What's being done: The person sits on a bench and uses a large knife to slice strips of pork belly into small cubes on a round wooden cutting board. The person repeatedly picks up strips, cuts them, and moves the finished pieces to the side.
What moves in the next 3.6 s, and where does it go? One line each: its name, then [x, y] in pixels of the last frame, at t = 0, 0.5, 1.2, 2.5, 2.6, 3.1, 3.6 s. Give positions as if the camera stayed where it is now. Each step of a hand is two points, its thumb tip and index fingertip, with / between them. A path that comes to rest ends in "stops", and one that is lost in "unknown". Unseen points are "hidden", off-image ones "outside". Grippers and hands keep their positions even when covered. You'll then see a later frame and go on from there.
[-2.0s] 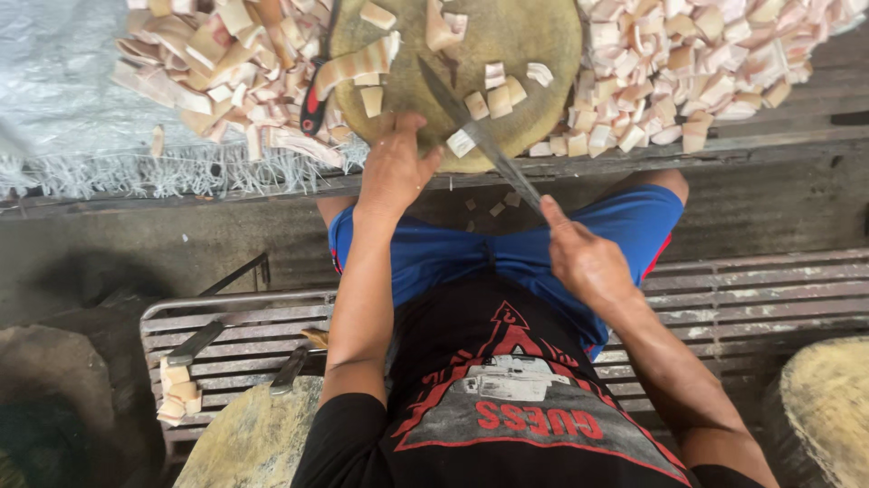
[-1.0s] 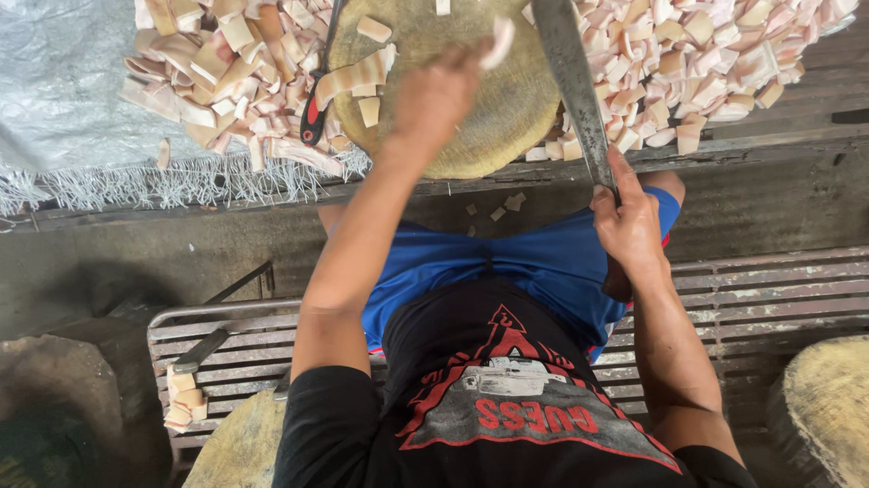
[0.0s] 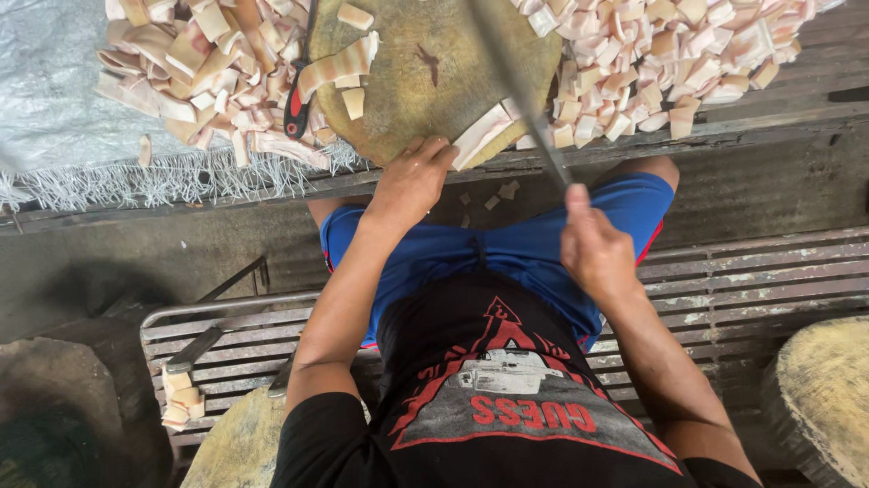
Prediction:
large knife: [523, 98] [493, 125] [490, 147] [517, 119] [529, 115] [528, 95] [532, 94]
tan pork belly strip: [338, 65] [338, 65] [332, 68] [482, 128] [475, 131] [467, 134] [468, 131]
left hand: [442, 170]/[453, 149] [438, 162]/[454, 143] [353, 117]/[346, 75] [445, 160]/[447, 125] [444, 158]/[443, 127] [449, 154]/[444, 136] [454, 153]/[447, 135]
right hand: [572, 222]/[574, 180] [563, 231]/[558, 186] [560, 249]/[554, 206] [582, 223]/[582, 178] [587, 220]/[586, 176] [579, 223]/[584, 182] [573, 227]/[584, 190]

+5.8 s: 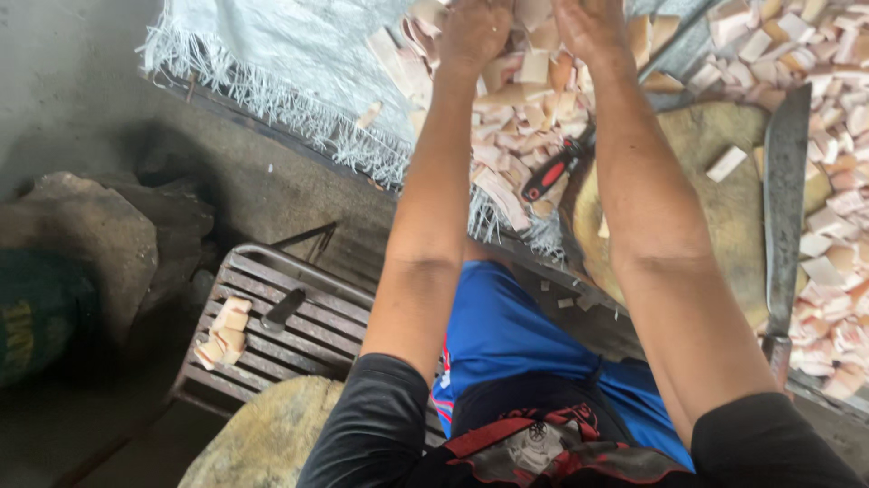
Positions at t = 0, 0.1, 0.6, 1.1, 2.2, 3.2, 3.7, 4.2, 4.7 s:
large knife: [783, 230] [783, 230] [783, 230] [783, 230] [648, 103] [620, 93] [613, 99] [611, 98] [635, 101]
bunch of pork belly strips: [532, 20] [535, 28] [555, 31] [583, 73] [446, 71] stops
pork belly strip: hidden hidden hidden hidden [560, 81] [545, 122] [545, 125] [540, 119] [548, 123]
left hand: outside/[494, 8] [522, 9]/outside [538, 23]/outside [552, 123]/[561, 67] [526, 85]/[538, 74] [529, 150]/[519, 106] [518, 141]/[517, 114] [511, 131]/[511, 112] [529, 134]/[524, 116]
right hand: outside [536, 3]/outside [546, 12]/outside [588, 108]/[591, 64] [626, 174]/[633, 158] [622, 204]/[650, 163] [633, 223]/[652, 177] [628, 224]/[646, 179] [642, 221]/[665, 180]

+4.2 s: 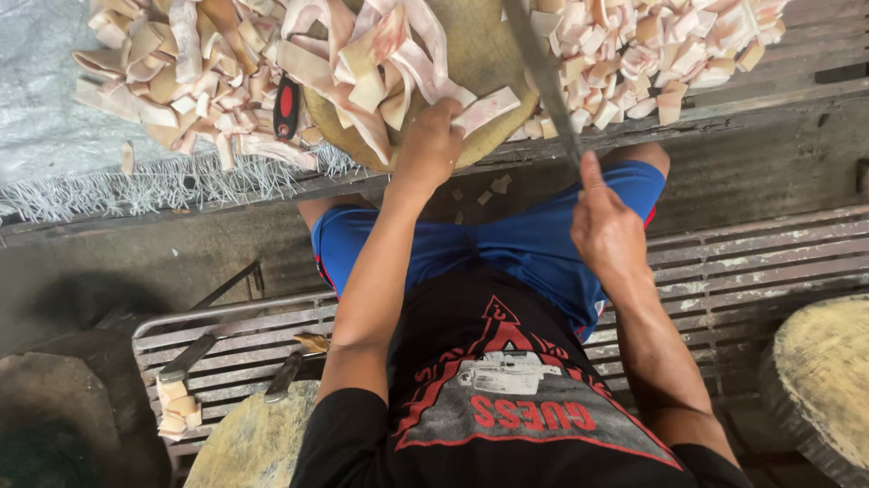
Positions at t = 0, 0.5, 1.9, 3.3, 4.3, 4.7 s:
large knife: [546, 81] [568, 81] [533, 136] [614, 94] [567, 84] [541, 98]
pork belly strip: [430, 38] [430, 38] [452, 56] [503, 105] [499, 106] [485, 110]
left hand: [459, 125]/[457, 106] [478, 126]/[471, 108] [445, 59]/[418, 26] [477, 142]/[492, 108] [473, 131]/[488, 107] [461, 145]/[460, 109]
right hand: [584, 205]/[593, 158] [596, 200]/[610, 157] [590, 232]/[593, 186] [621, 193]/[646, 147] [599, 205]/[611, 160] [584, 206]/[588, 159]

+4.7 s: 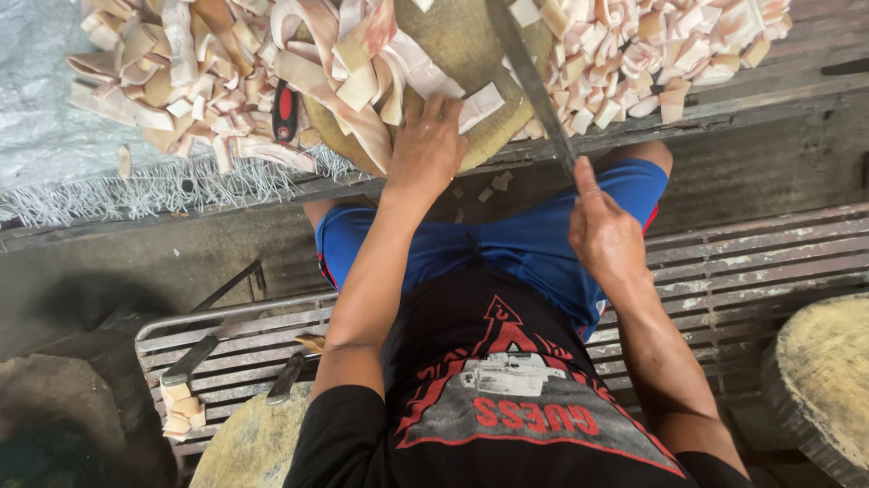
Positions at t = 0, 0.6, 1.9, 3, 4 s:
large knife: [536, 92] [572, 83] [518, 91] [577, 74] [526, 98]
wide pork belly strip: [422, 68] [422, 68] [445, 79] [487, 60] [480, 118]
left hand: [456, 141]/[455, 105] [470, 134]/[471, 113] [417, 61]/[424, 50] [475, 24]/outside [448, 154]/[441, 116]
right hand: [581, 203]/[584, 154] [595, 200]/[611, 160] [574, 200]/[577, 154] [597, 153]/[606, 110] [584, 217]/[582, 167]

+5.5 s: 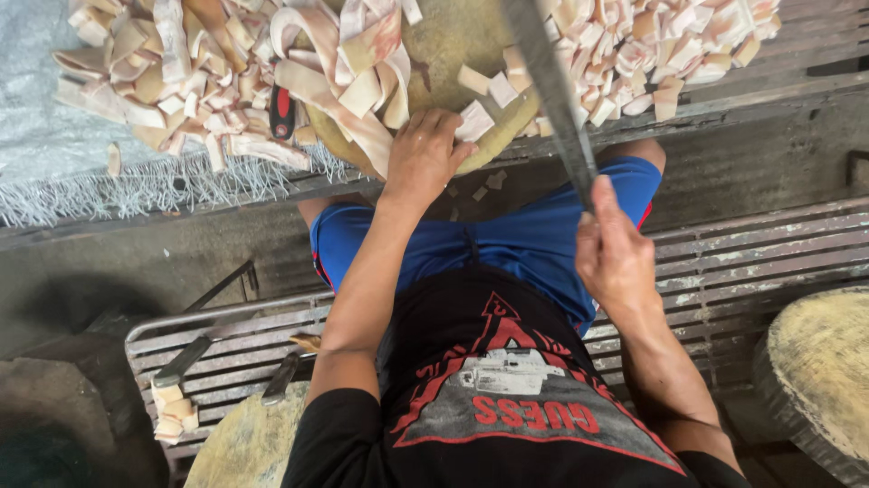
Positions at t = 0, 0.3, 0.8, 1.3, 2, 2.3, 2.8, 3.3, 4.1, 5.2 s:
large knife: [554, 88] [489, 125] [510, 115] [552, 61] [615, 77] [532, 93] [546, 84] [569, 81] [510, 98] [543, 50]
pork belly strip: hidden hidden [387, 40] [388, 28] [488, 111] [478, 124] [477, 125] [483, 117] [478, 122] hidden
left hand: [472, 151]/[457, 128] [465, 151]/[443, 126] [367, 72]/[358, 20] [399, 24]/[393, 2] [438, 156]/[459, 143] [430, 156]/[442, 132] [430, 149]/[449, 134] [438, 147]/[457, 129] [450, 141]/[462, 128] [427, 42]/[429, 8]
right hand: [590, 219]/[605, 179] [556, 234]/[553, 191] [573, 208]/[570, 167] [592, 155]/[595, 111] [624, 189]/[646, 155] [586, 206]/[588, 163] [594, 209]/[599, 168] [599, 206]/[613, 168] [576, 222]/[573, 181] [602, 146]/[597, 106]

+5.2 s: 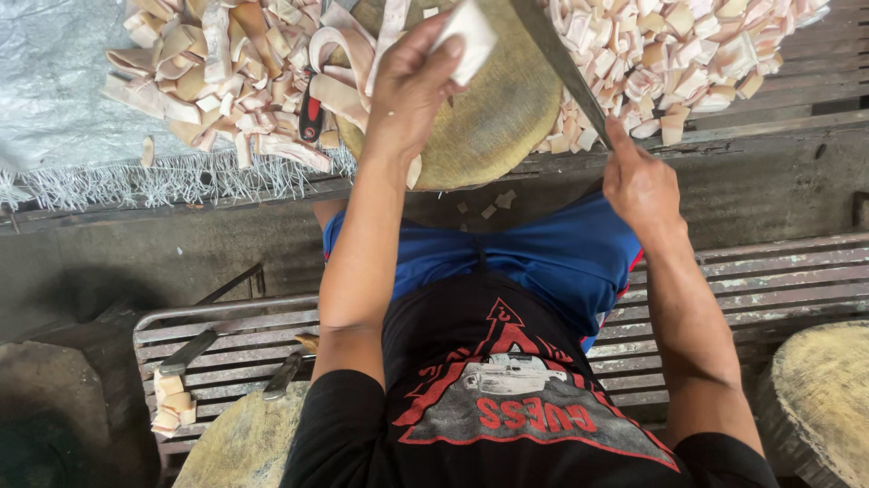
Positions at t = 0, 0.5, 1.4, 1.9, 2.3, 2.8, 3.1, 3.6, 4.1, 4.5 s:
large knife: [563, 65] [577, 80] [556, 101] [529, 103] [515, 121] [504, 118] [546, 103] [509, 154] [552, 66] [555, 77]
long pork belly strip: [466, 38] [495, 122] [500, 116] [492, 119] [492, 122] [487, 126] [482, 131] hidden hidden hidden
tan-skinned pork belly strip: hidden [425, 57] [425, 57] [425, 57] [425, 57] [425, 57] [425, 57] [425, 57] [428, 64] [489, 64]
left hand: [457, 48]/[461, 18] [466, 143]/[465, 127] [459, 128]/[460, 117] [463, 126]/[464, 114] [466, 126]/[467, 115] [468, 125]/[468, 118] [470, 125]/[461, 114] [436, 133]/[401, 90] [429, 95]/[422, 93] [481, 126]/[486, 102]
right hand: [615, 158]/[613, 120] [613, 173]/[618, 130] [588, 215]/[592, 169] [581, 222]/[583, 175] [570, 225]/[569, 180] [568, 230]/[565, 185] [581, 222]/[596, 185] [578, 247]/[573, 212] [601, 156]/[599, 116] [597, 161]/[599, 119]

